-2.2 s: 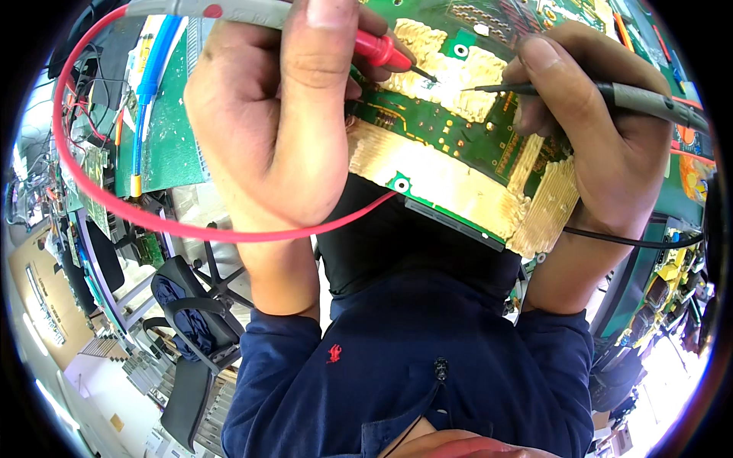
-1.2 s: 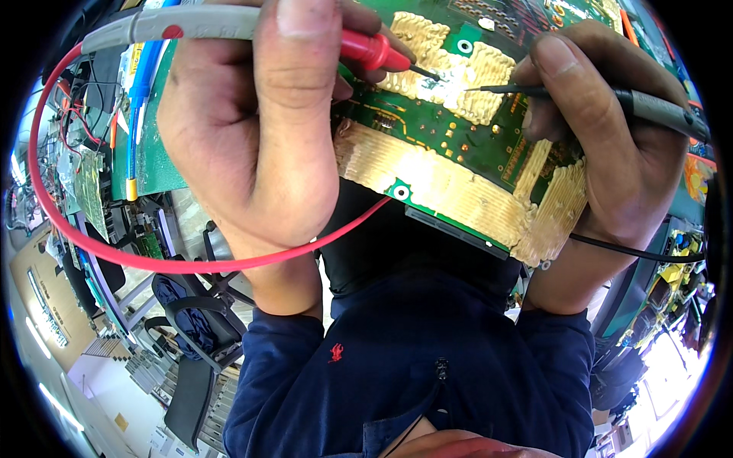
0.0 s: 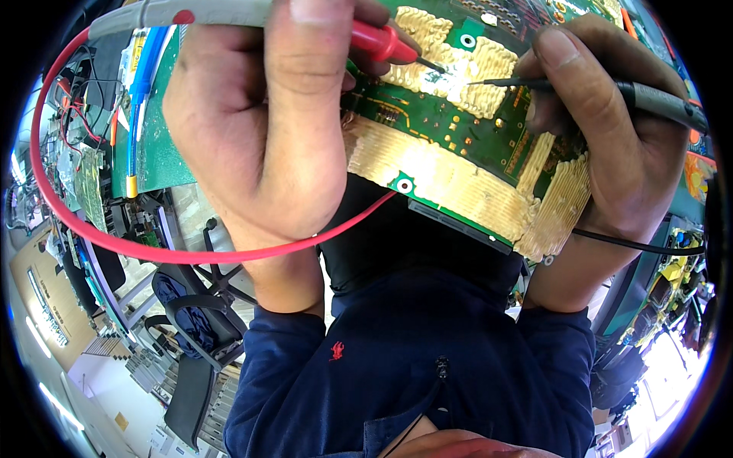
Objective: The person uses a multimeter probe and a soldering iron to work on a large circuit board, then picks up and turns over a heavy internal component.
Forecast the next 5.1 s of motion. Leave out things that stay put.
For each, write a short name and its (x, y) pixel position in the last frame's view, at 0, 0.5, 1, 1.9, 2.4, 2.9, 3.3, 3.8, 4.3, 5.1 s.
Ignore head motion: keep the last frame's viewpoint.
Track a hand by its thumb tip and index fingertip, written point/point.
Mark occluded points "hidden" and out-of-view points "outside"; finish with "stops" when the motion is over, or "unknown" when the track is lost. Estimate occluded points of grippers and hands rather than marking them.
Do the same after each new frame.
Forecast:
red multimeter probe: (258, 13) (257, 14) (251, 19) (257, 19) (257, 20) (257, 22) (244, 132) (315, 203) (324, 207) (324, 212)

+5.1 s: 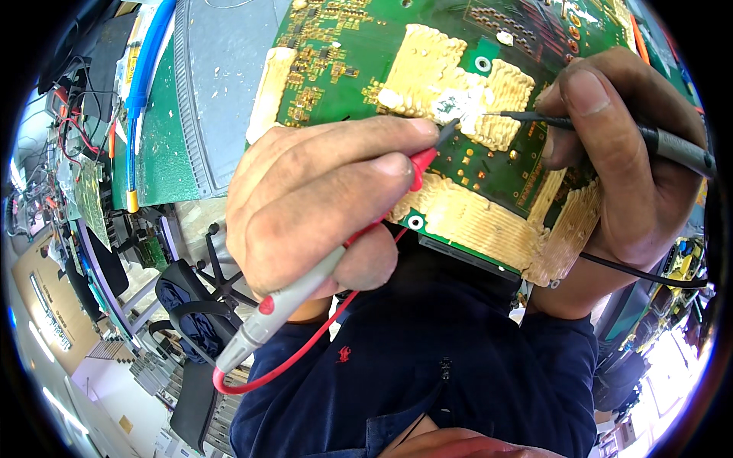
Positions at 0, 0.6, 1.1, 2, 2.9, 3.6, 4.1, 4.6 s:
red multimeter probe: (329, 263) (336, 293) (332, 254) (315, 232) (237, 242) (400, 226) (397, 234) (390, 229)
black multimeter probe: (646, 137) (645, 145) (603, 124) (593, 115) (513, 282) (576, 253) hidden hidden
large green circuit board: (464, 82) (464, 82) (464, 82) (464, 82) (410, 108) (391, 71) hidden hidden
left hand: (404, 287)/(377, 154) (418, 275)/(387, 167) (363, 238)/(355, 144) (377, 202)/(359, 127) (240, 253)/(225, 207) (410, 228)/(407, 219) (410, 225)/(405, 214) (398, 222)/(402, 206)
right hand: (596, 91)/(565, 78) (571, 84)/(561, 92) (546, 107)/(559, 125) (539, 105)/(559, 125) (457, 234)/(496, 193) (540, 181)/(538, 94) unknown

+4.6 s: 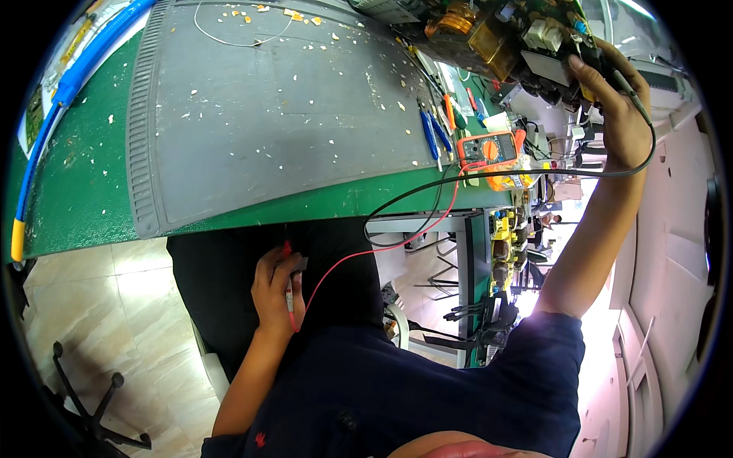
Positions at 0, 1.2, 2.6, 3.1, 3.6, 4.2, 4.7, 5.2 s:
red multimeter probe: (289, 281) (291, 303) hidden hidden (316, 188) (372, 212) (362, 224) (340, 245)
black multimeter probe: (620, 78) (573, 133) (415, 212) (417, 230) (412, 234) (432, 238) (465, 207) (444, 163)
large green circuit board: (510, 46) (493, 65) (406, 115) (410, 123) (401, 127) (396, 138) (389, 134) (392, 126)
left hand: (292, 273)/(297, 256) (308, 296)/(302, 279) (410, 124)/(398, 125) (385, 118)/(382, 120) (385, 126)/(382, 129) (395, 128)/(400, 125) (364, 163)/(354, 144) (334, 262)/(316, 201)
right hand: (575, 61)/(576, 41) (527, 110)/(536, 75) (407, 203)/(419, 179) (403, 223)/(422, 205) (401, 224)/(421, 211) (413, 235)/(418, 223) (451, 218)/(445, 209) (437, 179)/(417, 158)

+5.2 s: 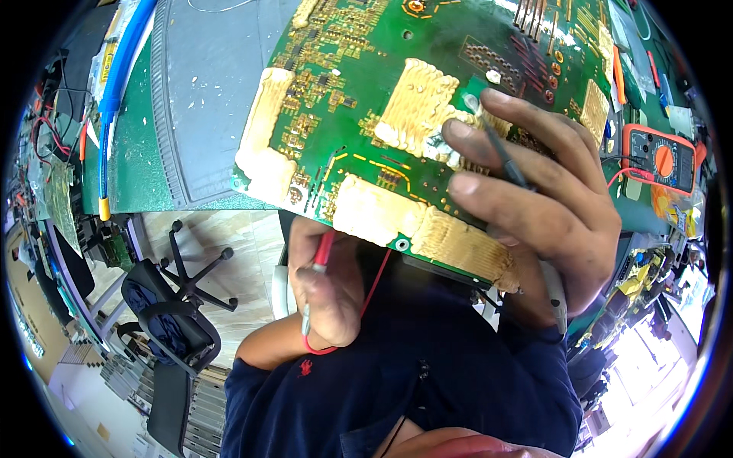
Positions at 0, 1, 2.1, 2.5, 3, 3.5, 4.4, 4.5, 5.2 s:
red multimeter probe: (320, 266) (276, 189) (281, 219) (277, 221) (374, 181) (376, 183) (289, 223) (289, 224) (316, 197)
black multimeter probe: (527, 200) (590, 209) (574, 233) (577, 224) (579, 221) (578, 230) (584, 235) (584, 235) (568, 274)
large green circuit board: (447, 92) (465, 86) stops
left hand: (285, 291)/(328, 192) (334, 219)/(328, 159) (357, 218)/(346, 181) (353, 226)/(332, 183) (354, 231)/(348, 182) (365, 244)/(337, 186) (367, 237)/(342, 186) (365, 238)/(342, 188) (346, 216)/(322, 179)
right hand: (492, 230)/(473, 171) (566, 191)/(546, 148) (530, 224)/(510, 179) (541, 219)/(520, 170) (550, 220)/(528, 169) (544, 235)/(524, 188) (545, 234)/(529, 186) (545, 235)/(530, 186) (500, 212)/(501, 178)

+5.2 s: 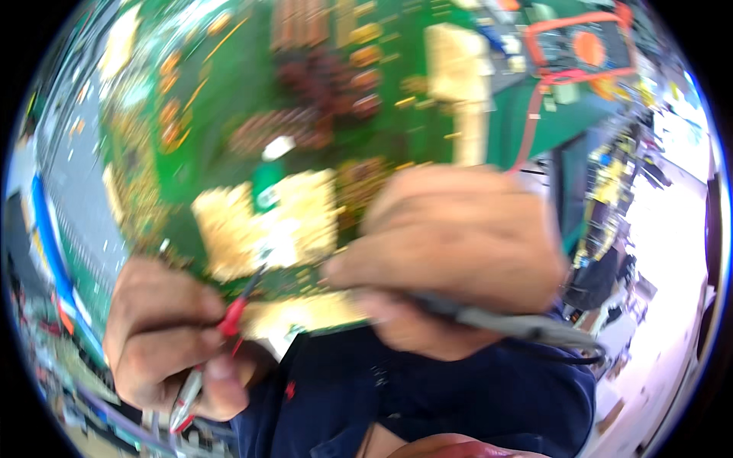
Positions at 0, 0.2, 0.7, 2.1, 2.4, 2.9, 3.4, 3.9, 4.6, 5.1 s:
red multimeter probe: (212, 353) (206, 341) (213, 349) (222, 354) (220, 358) (210, 341) (208, 341) (217, 339) (218, 344) (253, 301)
black multimeter probe: (470, 316) (456, 315) (473, 299) (464, 303) (485, 313) (451, 309) (445, 306) (457, 297) (560, 293) (537, 155)
left hand: (240, 350)/(208, 337) (237, 353)/(205, 332) (241, 357)/(209, 328) (243, 351)/(220, 327) (252, 358)/(219, 338) (243, 349)/(212, 325) (244, 348)/(209, 325) (253, 341)/(223, 319) (216, 322)/(194, 304) (313, 285)/(268, 235)
right hand: (368, 279)/(343, 257) (360, 281)/(357, 265) (375, 278)/(357, 253) (390, 280)/(368, 250) (384, 294)/(366, 272) (356, 284)/(375, 277) (353, 276)/(353, 270) (363, 265)/(359, 257) (512, 239)/(514, 197) (506, 134)/(536, 87)

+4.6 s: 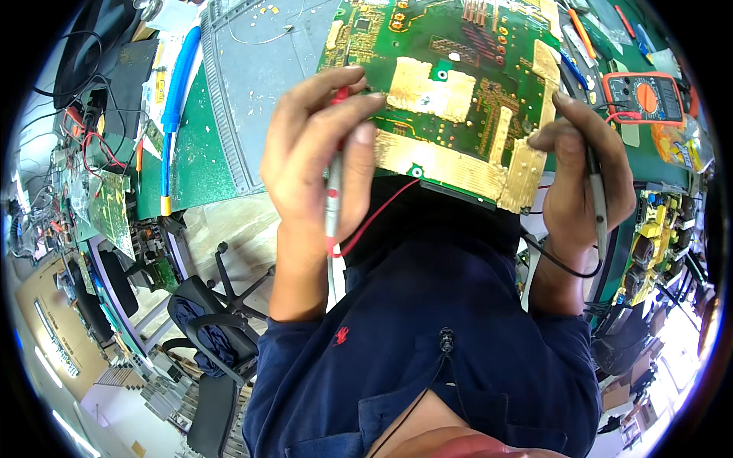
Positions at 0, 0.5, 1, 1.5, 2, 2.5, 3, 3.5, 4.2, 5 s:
red multimeter probe: (337, 166) (371, 165) (383, 171) (476, 252) (626, 157) (576, 53) (576, 13) (580, 4) stops
black multimeter probe: (594, 177) (589, 138) (638, 92) (604, 116) (624, 110) (585, 22) hidden hidden hidden hidden
left hand: (371, 123)/(376, 95) (426, 164)/(422, 104) (424, 150)/(427, 101) (549, 328)/(542, 128) (577, 199)/(641, 167) (481, 165)/(508, 128) (457, 132)/(467, 89) (459, 140)/(468, 96) stops
right hand: (560, 124)/(559, 102) (568, 115)/(587, 89) (633, 107)/(648, 67) (618, 78)/(596, 46) (649, 119)/(623, 114) (574, 1)/(579, 18) outside (658, 97)/(669, 97) (643, 102)/(646, 89) (640, 94)/(645, 86)

